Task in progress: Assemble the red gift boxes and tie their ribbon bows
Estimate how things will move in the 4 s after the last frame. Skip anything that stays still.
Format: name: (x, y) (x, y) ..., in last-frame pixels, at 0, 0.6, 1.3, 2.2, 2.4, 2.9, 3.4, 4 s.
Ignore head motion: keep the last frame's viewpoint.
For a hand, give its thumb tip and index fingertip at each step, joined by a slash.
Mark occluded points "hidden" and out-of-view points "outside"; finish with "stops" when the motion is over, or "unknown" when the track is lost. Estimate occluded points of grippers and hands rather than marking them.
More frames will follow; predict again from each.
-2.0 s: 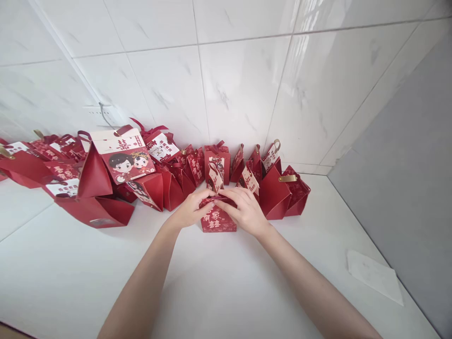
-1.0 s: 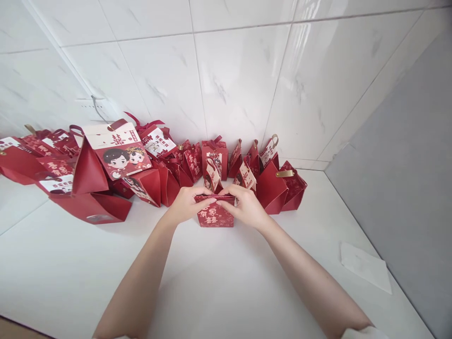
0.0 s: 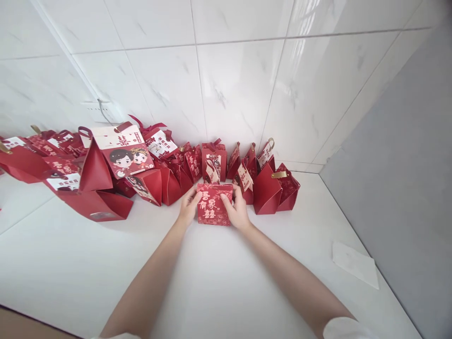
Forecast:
left hand: (202, 191)/(206, 189) (199, 200)/(206, 200) (198, 205)/(207, 202) (201, 204)/(210, 201) (201, 204)/(210, 201) (200, 205)/(210, 202) (209, 208)/(210, 202) (201, 205)/(211, 203)
right hand: (223, 196)/(225, 185) (230, 196)/(224, 194) (230, 213)/(229, 199) (233, 209)/(229, 200) stops

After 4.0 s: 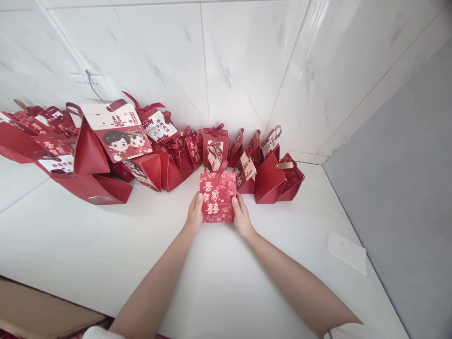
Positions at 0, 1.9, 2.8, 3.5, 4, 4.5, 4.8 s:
red floral gift box: (218, 197) (213, 194) (205, 194) (206, 194) (205, 192) (199, 194) (201, 193)
right hand: (235, 197)/(229, 190) (227, 206)/(224, 187) (221, 206)/(219, 196) (224, 204)/(223, 208) (225, 204)/(220, 199) (222, 206)/(222, 193) (221, 208)/(221, 195)

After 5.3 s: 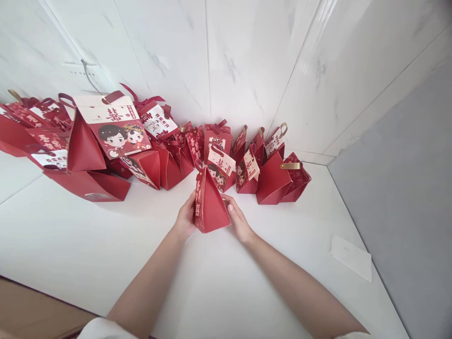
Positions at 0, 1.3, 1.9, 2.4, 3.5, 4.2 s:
red floral gift box: (210, 202) (200, 220) (212, 214) stops
right hand: (230, 204)/(220, 196) (193, 204)/(178, 199) (236, 203)/(225, 202) (239, 197)/(225, 200) (235, 206)/(227, 203) (233, 219)/(229, 217)

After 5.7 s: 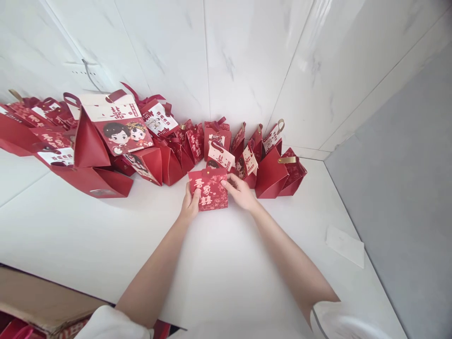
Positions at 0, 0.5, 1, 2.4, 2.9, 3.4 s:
red floral gift box: (210, 189) (208, 184) (211, 193) outside outside outside
left hand: (199, 188)/(198, 180) (192, 184)/(200, 180) (188, 186)/(189, 180) outside unknown
right hand: (223, 183)/(220, 183) (225, 183)/(217, 183) (221, 194)/(220, 196) (234, 191)/(229, 188) (227, 194)/(227, 190) (224, 196)/(224, 192)

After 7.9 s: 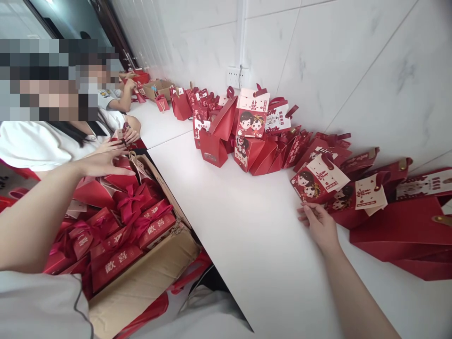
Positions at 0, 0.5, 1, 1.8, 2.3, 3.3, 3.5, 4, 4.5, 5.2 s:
red floral gift box: (439, 257) (439, 257) (450, 246) outside (415, 225) (334, 210) (329, 213) (323, 202) stops
right hand: (305, 206)/(302, 205) (304, 204)/(301, 206) (314, 194)/(311, 194) outside unknown

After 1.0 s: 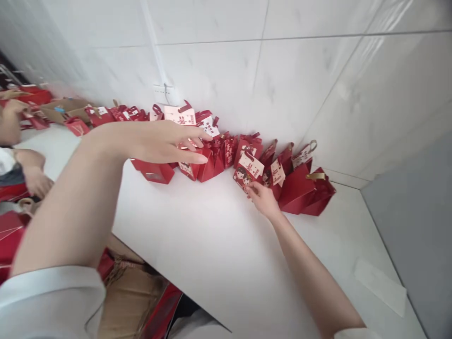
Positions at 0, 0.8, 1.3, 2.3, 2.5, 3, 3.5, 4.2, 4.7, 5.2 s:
red floral gift box: (314, 194) (320, 186) (301, 189) (258, 197) (255, 200) (252, 193) (252, 193) (252, 194) (251, 196) (253, 199)
left hand: (202, 157)/(206, 138) (248, 178)/(249, 172) (246, 179)/(246, 169) (251, 187)/(246, 191) (250, 186)/(247, 189) (246, 181)/(248, 184) (251, 181)/(250, 186) (251, 181)/(252, 183) (256, 192)/(249, 191) unknown
right hand: (248, 188)/(247, 189) (323, 176)/(327, 176) unknown

